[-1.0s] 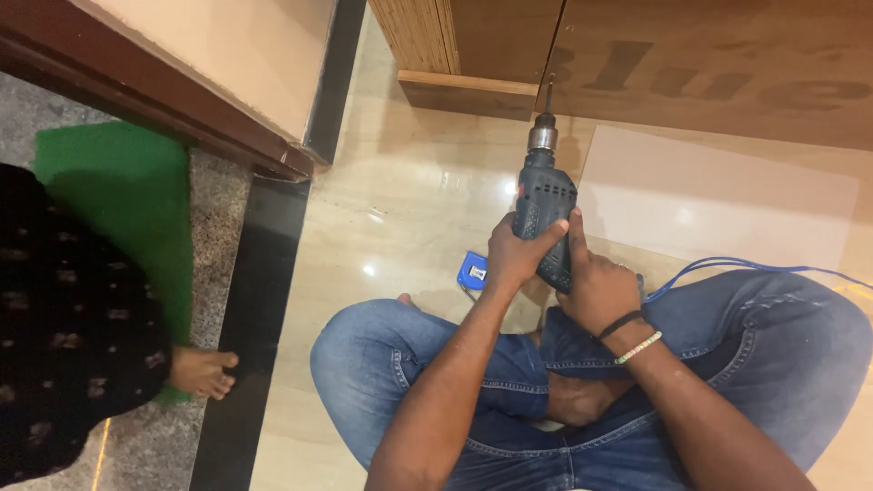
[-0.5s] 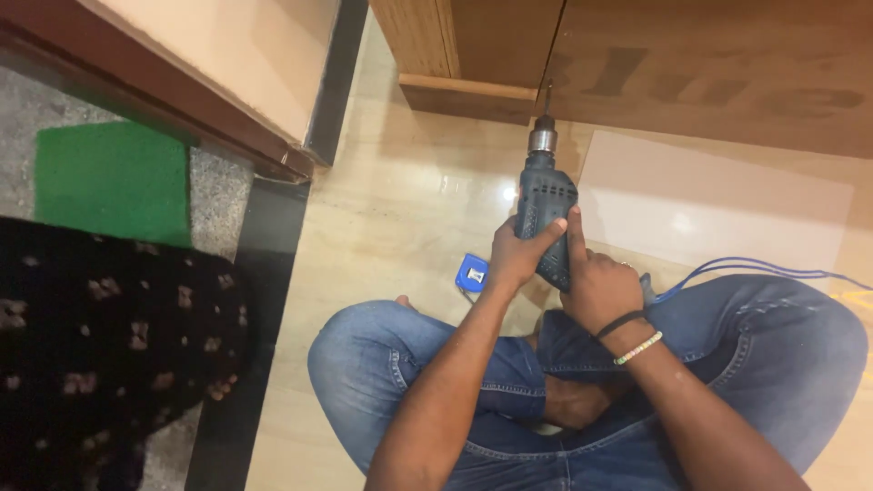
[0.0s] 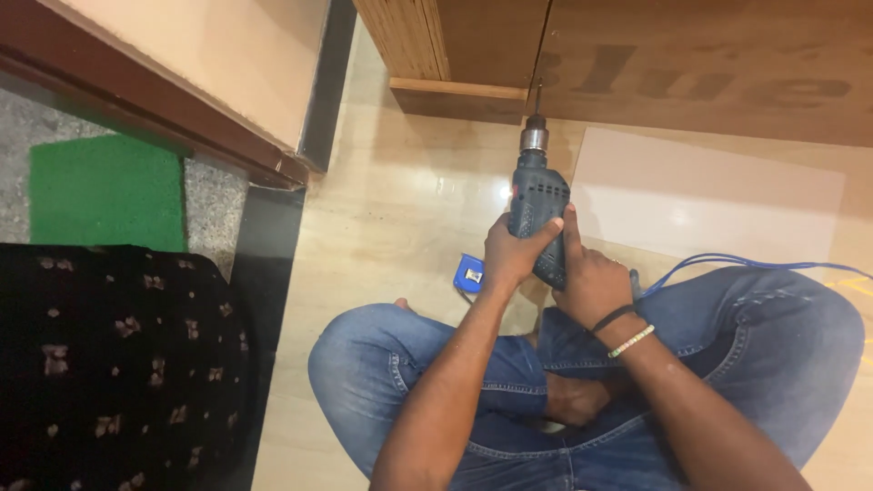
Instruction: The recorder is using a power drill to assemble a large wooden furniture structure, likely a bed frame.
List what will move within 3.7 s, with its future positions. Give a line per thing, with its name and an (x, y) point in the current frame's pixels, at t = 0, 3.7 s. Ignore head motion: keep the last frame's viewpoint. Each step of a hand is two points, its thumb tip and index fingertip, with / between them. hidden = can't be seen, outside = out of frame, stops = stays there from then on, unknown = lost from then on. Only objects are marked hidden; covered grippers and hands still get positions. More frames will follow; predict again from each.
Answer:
right hand: (561, 291)/(575, 207) outside

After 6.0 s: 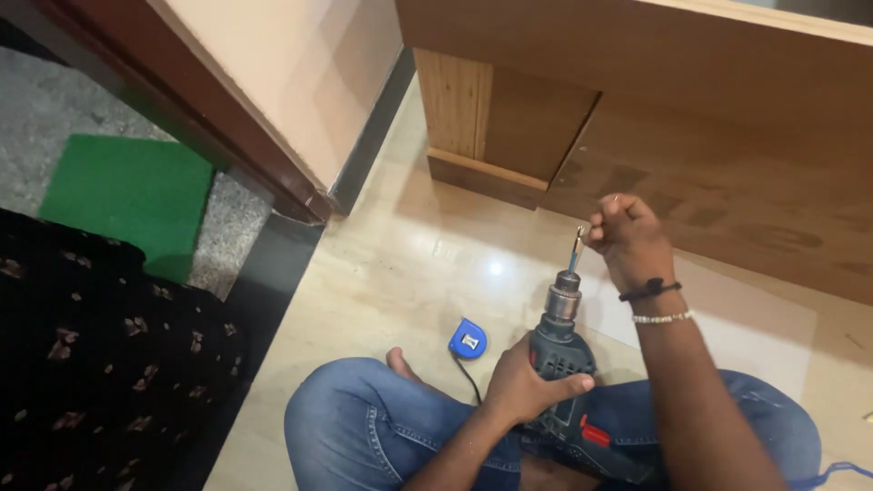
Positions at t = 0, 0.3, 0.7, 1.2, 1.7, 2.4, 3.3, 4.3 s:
dark corded power drill: (561, 363) (560, 346) (556, 348) (567, 346) (563, 348) (564, 348) (564, 345) (576, 359)
thin metal screw: (597, 226) (597, 215) (609, 211) (599, 199) (602, 207) (592, 210) (591, 209) (583, 240)
left hand: (592, 383)/(567, 352) (590, 371)/(562, 341) (584, 372)/(552, 342) (590, 364)/(553, 345) (590, 363)/(553, 339) (592, 362)/(562, 340) (593, 360)/(559, 340) (602, 366)/(582, 360)
right hand: (606, 209)/(607, 209) (598, 220)/(596, 212) (612, 219)/(609, 218) (601, 206)/(603, 209) (605, 208)/(603, 208) (592, 215)/(584, 215) (593, 214)/(583, 226) (584, 246)/(572, 250)

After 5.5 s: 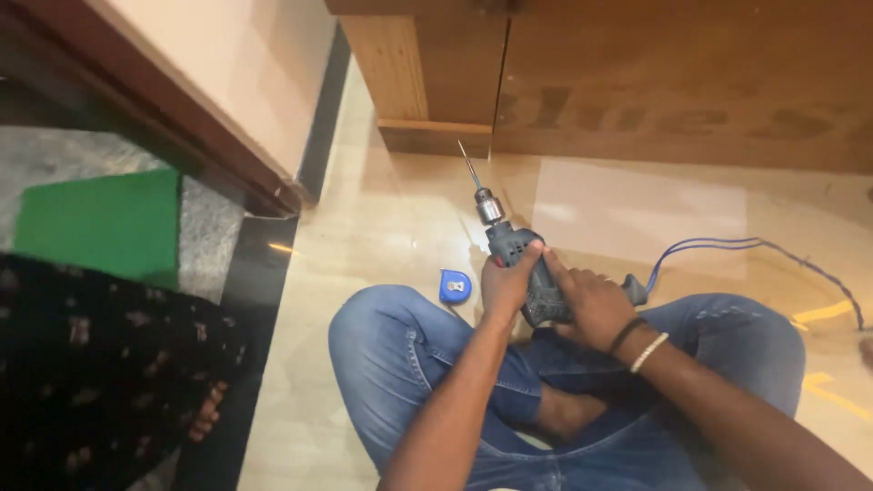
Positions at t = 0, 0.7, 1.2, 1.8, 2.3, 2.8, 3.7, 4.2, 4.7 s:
dark corded power drill: (516, 254) (563, 276) (569, 275) (578, 264) (581, 264) (583, 263) (577, 262) stops
thin metal screw: (462, 150) (498, 157) (553, 171) (564, 170) (571, 168) stops
left hand: (537, 243)/(528, 252) (507, 168)/(513, 170) (549, 176)/(559, 174) (565, 181)/(564, 170) (571, 179)/(570, 169) (573, 179)/(572, 168) (579, 276)/(568, 290) stops
right hand: (560, 328)/(552, 246) (595, 346)/(588, 275) (581, 345)/(590, 270) (575, 334)/(600, 261) (571, 333)/(603, 261) (575, 332)/(604, 261) (582, 330)/(604, 259) (580, 339)/(608, 267) (582, 330)/(608, 259)

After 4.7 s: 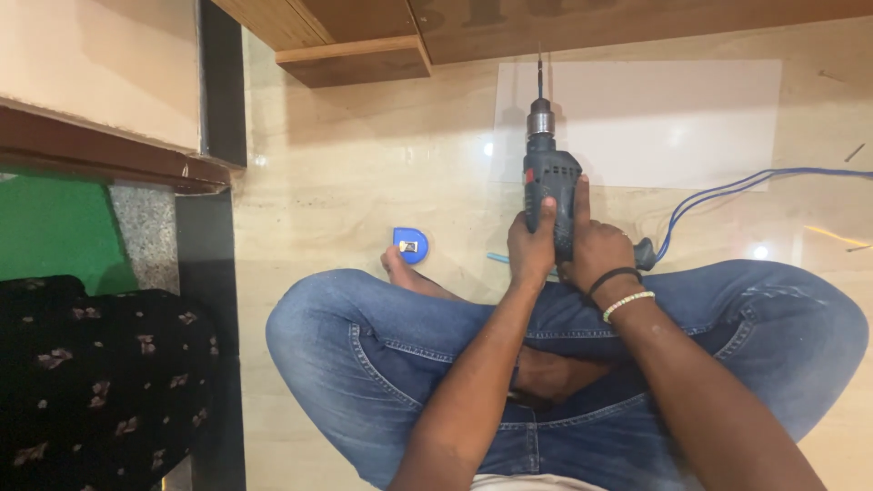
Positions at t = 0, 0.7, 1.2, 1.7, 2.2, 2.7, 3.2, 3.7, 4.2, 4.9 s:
left hand: (550, 200)/(546, 213) (548, 198)/(545, 211) (548, 199)/(546, 214) (547, 201)/(545, 214) (540, 202)/(545, 215) (538, 199)/(544, 211) (536, 196)/(545, 207) (536, 196)/(545, 204) (536, 193)/(541, 195) (537, 190)/(543, 191)
right hand: (566, 264)/(591, 176) (562, 264)/(589, 177) (561, 263)/(589, 179) (566, 264)/(591, 179) (574, 263)/(590, 185) (577, 254)/(588, 181) (576, 253)/(588, 179) (573, 252)/(587, 179) (577, 248)/(590, 174) (576, 243)/(592, 169)

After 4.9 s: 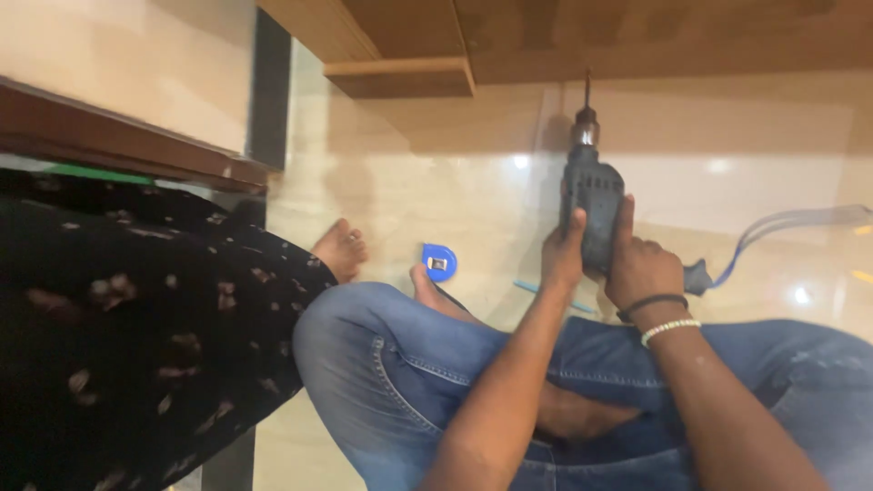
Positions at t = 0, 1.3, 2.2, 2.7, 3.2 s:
right hand: (615, 269)/(637, 196) (620, 266)/(649, 193) (625, 259)/(653, 188) (615, 261)/(649, 187) (623, 266)/(649, 194)

